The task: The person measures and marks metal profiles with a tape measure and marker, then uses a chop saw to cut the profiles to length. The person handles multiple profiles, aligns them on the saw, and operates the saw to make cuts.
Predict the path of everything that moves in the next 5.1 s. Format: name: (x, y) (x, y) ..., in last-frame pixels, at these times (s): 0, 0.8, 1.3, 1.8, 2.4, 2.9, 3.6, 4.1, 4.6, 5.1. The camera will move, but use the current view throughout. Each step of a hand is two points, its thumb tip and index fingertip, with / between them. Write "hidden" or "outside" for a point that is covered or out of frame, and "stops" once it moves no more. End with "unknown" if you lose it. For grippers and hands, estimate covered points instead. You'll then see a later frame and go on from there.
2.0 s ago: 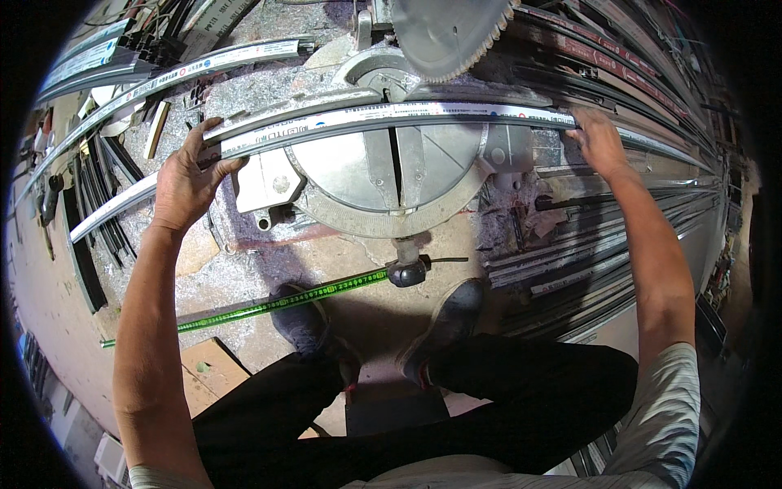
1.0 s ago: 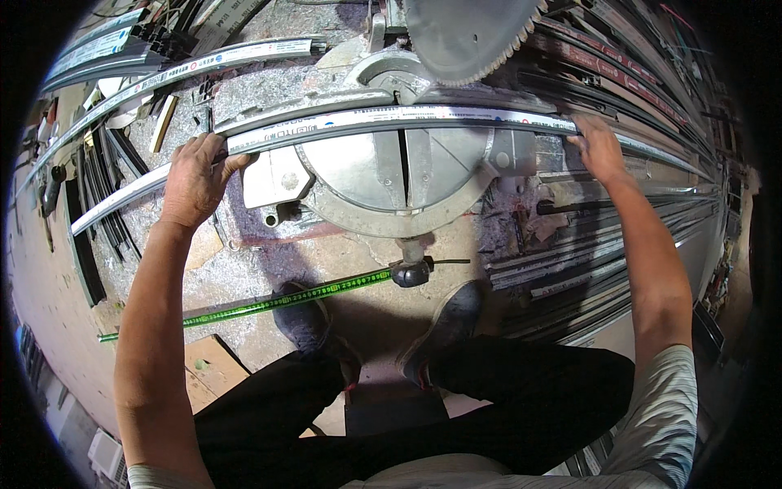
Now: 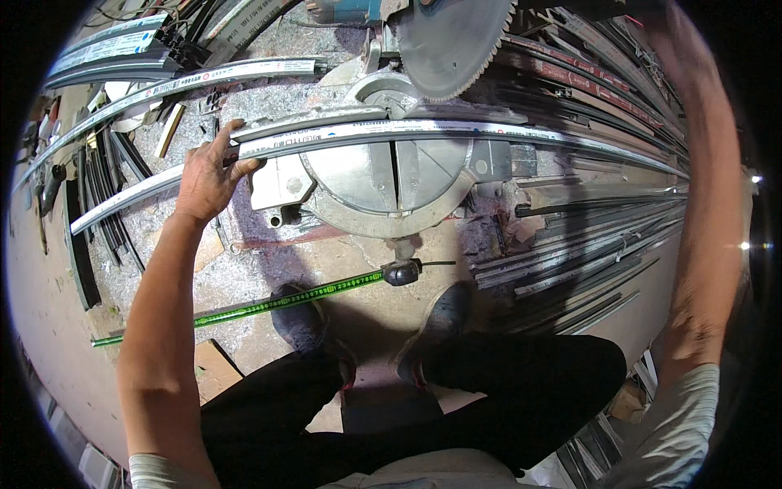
metal profile with white printed film: (299, 138) (267, 142) (274, 138) (271, 139) stops
chop saw with teal handle: (450, 44) (507, 104) (501, 130) (501, 133) (500, 134) (502, 135) (500, 137) (500, 135) stops
left hand: (275, 158)/(253, 116) (275, 157)/(257, 115) (279, 156)/(246, 152) stops

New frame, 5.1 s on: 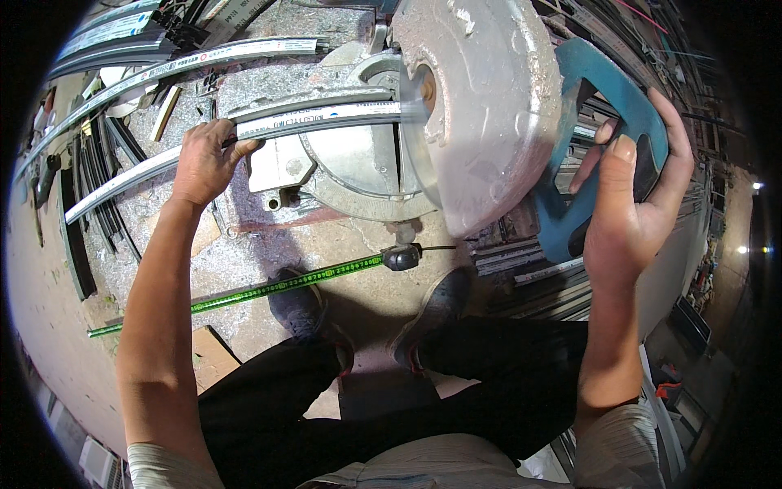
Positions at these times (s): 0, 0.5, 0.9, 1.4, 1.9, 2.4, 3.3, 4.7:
metal profile with white printed film: (249, 130) (249, 129) (250, 129) (251, 129) (252, 129) (244, 131) (244, 130) (221, 145)
chop saw with teal handle: (485, 110) (481, 112) (479, 112) (478, 112) (478, 117) (467, 117) (455, 132) (466, 63)
left hand: (258, 145)/(228, 143) (259, 145)/(229, 143) (259, 145)/(228, 145) (261, 145)/(228, 146) (254, 145)/(226, 145) (248, 143)/(216, 146) (255, 142)/(222, 146) (238, 153)/(215, 155)
right hand: (616, 137)/(645, 93) (610, 147)/(641, 103) (608, 146)/(642, 103) (604, 149)/(641, 107) (597, 157)/(630, 114) (566, 167)/(623, 129) (548, 193)/(596, 157) unknown

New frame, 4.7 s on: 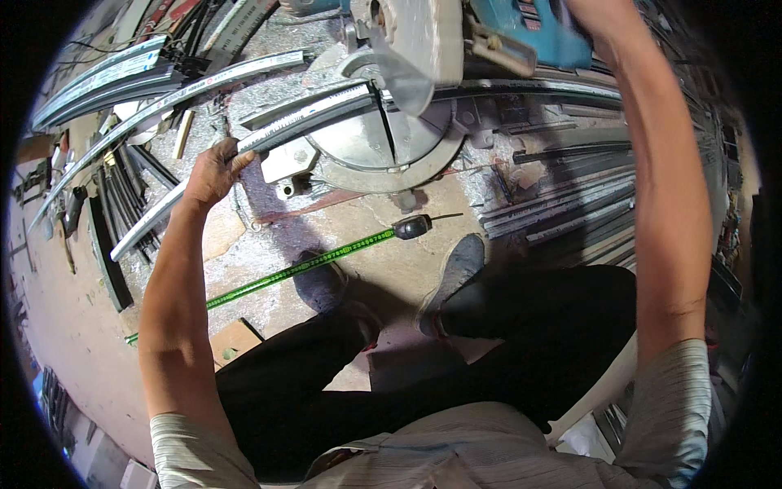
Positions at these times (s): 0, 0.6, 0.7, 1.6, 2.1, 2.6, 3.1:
metal profile with white printed film: (244, 147) (208, 205) (207, 217) (180, 255) (127, 267) (62, 325) (71, 378)
chop saw with teal handle: (428, 43) (390, 4) (390, 2) outside stops
left hand: (260, 151)/(240, 157) (217, 223)/(200, 200) (210, 236)/(195, 216) (200, 276)/(178, 250) (147, 282)/(125, 278) (56, 320)/(52, 301) (49, 387)/(49, 366)

